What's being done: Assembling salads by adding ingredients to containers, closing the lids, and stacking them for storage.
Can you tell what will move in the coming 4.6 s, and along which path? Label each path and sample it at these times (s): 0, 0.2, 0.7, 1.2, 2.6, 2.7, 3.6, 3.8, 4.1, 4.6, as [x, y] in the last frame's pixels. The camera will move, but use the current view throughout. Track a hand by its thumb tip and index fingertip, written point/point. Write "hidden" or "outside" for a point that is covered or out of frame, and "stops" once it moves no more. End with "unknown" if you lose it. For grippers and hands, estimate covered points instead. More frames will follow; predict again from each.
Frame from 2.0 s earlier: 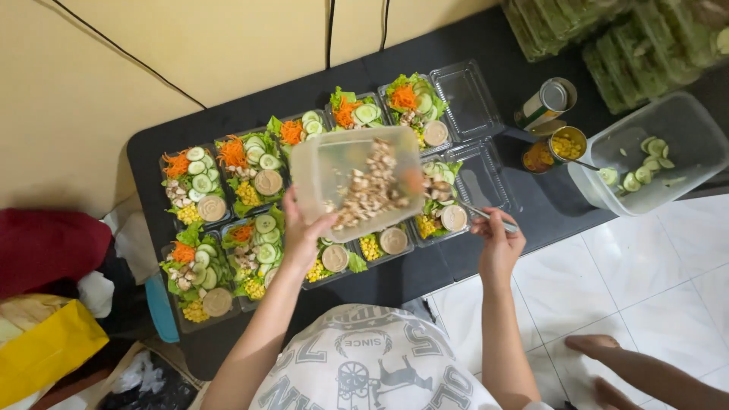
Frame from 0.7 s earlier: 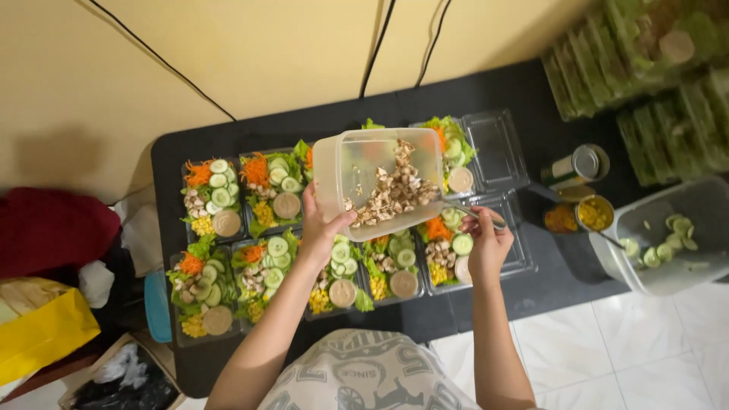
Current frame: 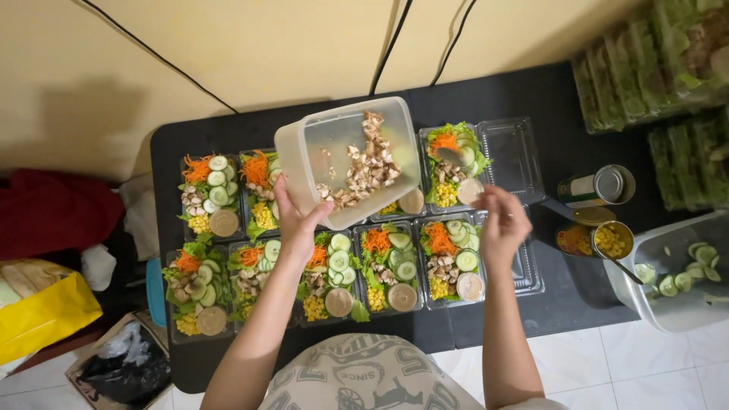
translucent plastic tub: [349, 163] [365, 170] [311, 191] [261, 192] [235, 315] [218, 313] [204, 342] [191, 345] [169, 342] [127, 334]
metal spoon: [469, 177] [428, 185] [398, 199] [400, 196] [402, 305] [392, 313] [285, 349] [285, 343] [305, 322] [318, 314]
left hand: [336, 202]/[288, 170] [345, 212]/[300, 171] [292, 232]/[250, 197] [249, 231]/[197, 213] [218, 362]/[175, 313] [201, 362]/[155, 322] [175, 387]/[140, 339] [164, 388]/[129, 343] [146, 387]/[111, 344] [105, 383]/[69, 344]
right hand: [493, 195]/[485, 186] [444, 201]/[432, 196] [423, 199]/[412, 198] [411, 201]/[402, 195] [426, 313]/[417, 310] [412, 316]/[407, 310] [304, 350]/[294, 348] [302, 343]/[293, 339] [325, 325]/[315, 321] [336, 324]/[332, 318]

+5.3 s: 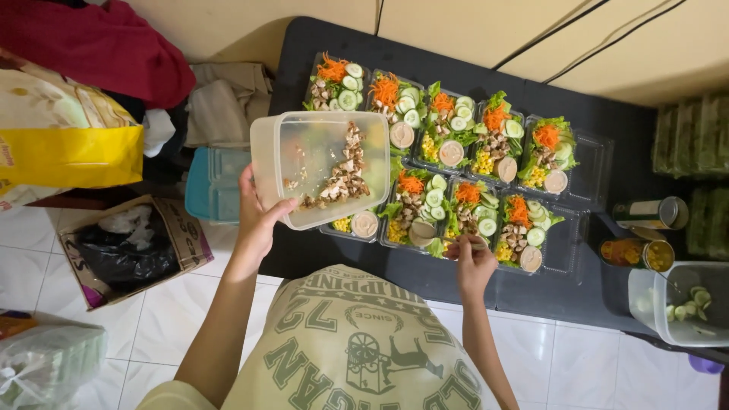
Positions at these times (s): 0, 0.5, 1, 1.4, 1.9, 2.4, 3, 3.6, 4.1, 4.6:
translucent plastic tub: [321, 167] [360, 173] [368, 145] [359, 96] [363, 86] [396, 92] [365, 76] [330, 87] [293, 73] [296, 53]
metal spoon: [444, 237] [416, 191] [432, 185] [483, 121] [463, 109] [452, 135] [467, 131] [384, 131] [394, 105] [380, 82]
left hand: [299, 199]/[257, 161] [327, 206]/[291, 152] [337, 177]/[302, 134] [344, 123]/[293, 92] [348, 113]/[298, 77] [375, 118]/[333, 79] [359, 104]/[301, 70] [314, 120]/[261, 77] [283, 101]/[226, 75] [284, 83]/[230, 48]
right hand: [462, 238]/[457, 239] [436, 216]/[430, 205] [452, 186]/[441, 184] [501, 130]/[493, 126] [487, 124]/[480, 117] [475, 142]/[464, 140] [481, 138]/[477, 133] [396, 137]/[390, 133] [416, 111]/[406, 109] [404, 100]/[396, 95]

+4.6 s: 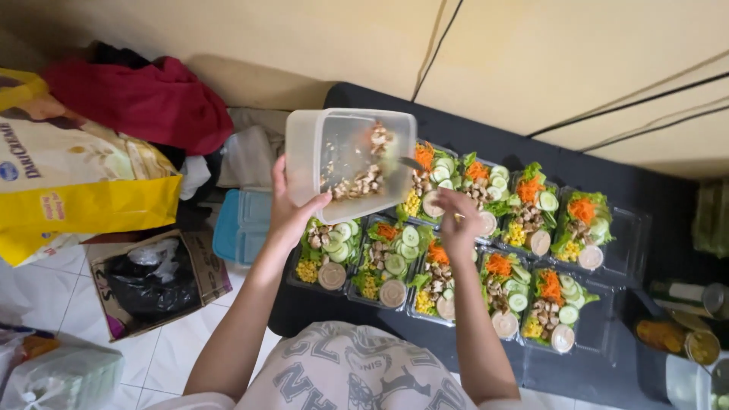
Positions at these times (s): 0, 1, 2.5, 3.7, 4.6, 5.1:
translucent plastic tub: [351, 164] [345, 151] [269, 147] [291, 261] [266, 277] [260, 268]
metal spoon: [426, 179] [452, 188] [377, 158] [362, 275] [348, 286] [232, 339]
left hand: [340, 196]/[288, 154] [336, 186]/[285, 145] [261, 176]/[210, 144] [269, 305]/[222, 250] [237, 322]/[185, 265] [209, 305]/[173, 249]
right hand: [449, 198]/[442, 193] [470, 196]/[464, 190] [390, 177]/[384, 169] [380, 277]/[371, 272] [376, 312]/[368, 306] [255, 350]/[243, 348]

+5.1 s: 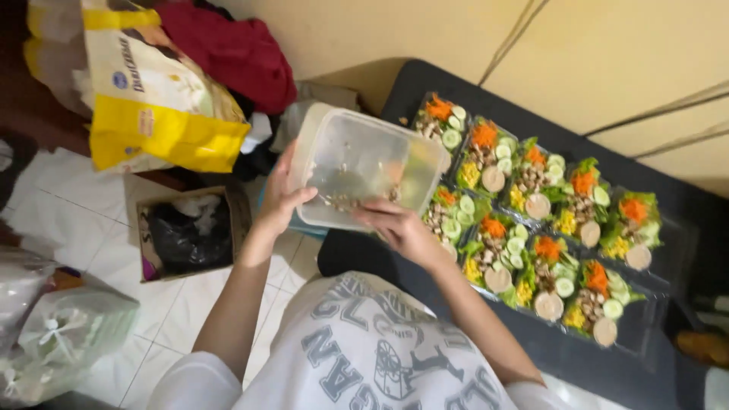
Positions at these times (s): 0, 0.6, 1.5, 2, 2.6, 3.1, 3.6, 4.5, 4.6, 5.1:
translucent plastic tub: [368, 169] [341, 160] [343, 153] [342, 154] [307, 166] [312, 161] [290, 132] [320, 126] [335, 143] [373, 181]
metal spoon: [355, 206] [401, 178] [382, 200] [381, 191] [401, 204] [413, 178] [348, 148] [387, 150] [392, 164] [444, 210]
left hand: [320, 191]/[295, 138] [302, 182]/[282, 124] [319, 172]/[282, 131] [324, 184]/[277, 133] [293, 194]/[245, 150] [295, 187]/[255, 144] [246, 160]/[217, 133] [278, 143]/[252, 112] [292, 155]/[269, 120] [332, 190]/[315, 140]
right hand: [376, 218]/[362, 219] [415, 200]/[404, 196] [400, 208]/[385, 204] [404, 200]/[393, 191] [420, 217]/[408, 210] [439, 195]/[427, 184] [411, 109]/[409, 108] [415, 166]/[418, 151] [408, 179]/[415, 153] [447, 227]/[443, 228]

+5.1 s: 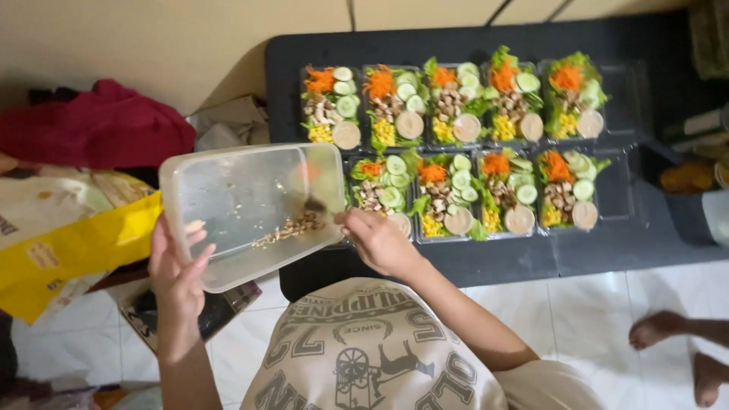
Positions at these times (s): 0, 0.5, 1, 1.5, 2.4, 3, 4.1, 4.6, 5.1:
translucent plastic tub: [254, 214] [345, 181] [462, 154] [477, 130] [533, 153] [559, 120] [542, 63] [520, 64] [512, 79]
metal spoon: [330, 213] [390, 214] [550, 221] [565, 223] [514, 196] [623, 163] [580, 79] [536, 131] [495, 147]
left hand: [206, 255]/[164, 210] [305, 211]/[270, 165] [444, 185]/[405, 131] [436, 166]/[426, 125] [518, 174]/[479, 122] [554, 146]/[492, 108] [508, 103]/[450, 56] [498, 96]/[434, 44] [501, 87]/[430, 66]
right hand: [341, 230]/[340, 230] [424, 217]/[406, 211] [573, 245]/[563, 234] [569, 249]/[567, 238] [549, 209]/[533, 205] [666, 176]/[652, 172] [631, 86]/[616, 86] [559, 152]/[543, 151] [536, 151]/[523, 149]

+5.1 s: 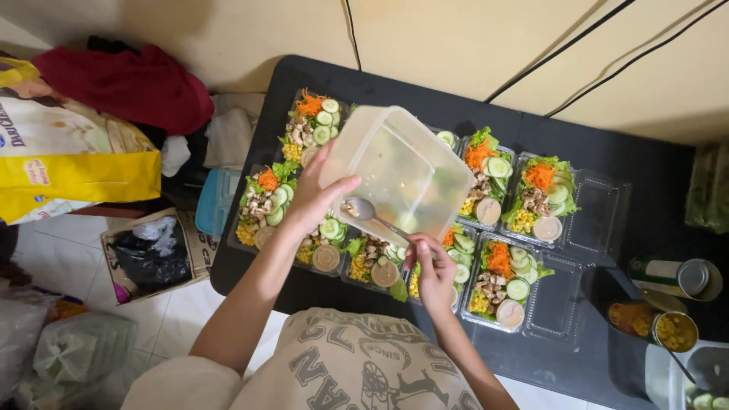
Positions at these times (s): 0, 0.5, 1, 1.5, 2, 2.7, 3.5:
translucent plastic tub: [395, 174] [404, 167] [267, 138] [273, 137] [285, 142] [343, 227] outside
metal spoon: [387, 225] [407, 209] [512, 191] [459, 193] [483, 193] [402, 256] outside
left hand: [368, 179]/[336, 138] [390, 173]/[351, 148] [225, 167]/[193, 153] [229, 162]/[195, 145] [240, 163]/[203, 148] [287, 229]/[272, 192] outside
right hand: [422, 242]/[410, 237] [449, 221]/[435, 218] [538, 207]/[529, 203] [463, 194]/[457, 186] [490, 208]/[487, 204] [439, 283]/[426, 283] outside

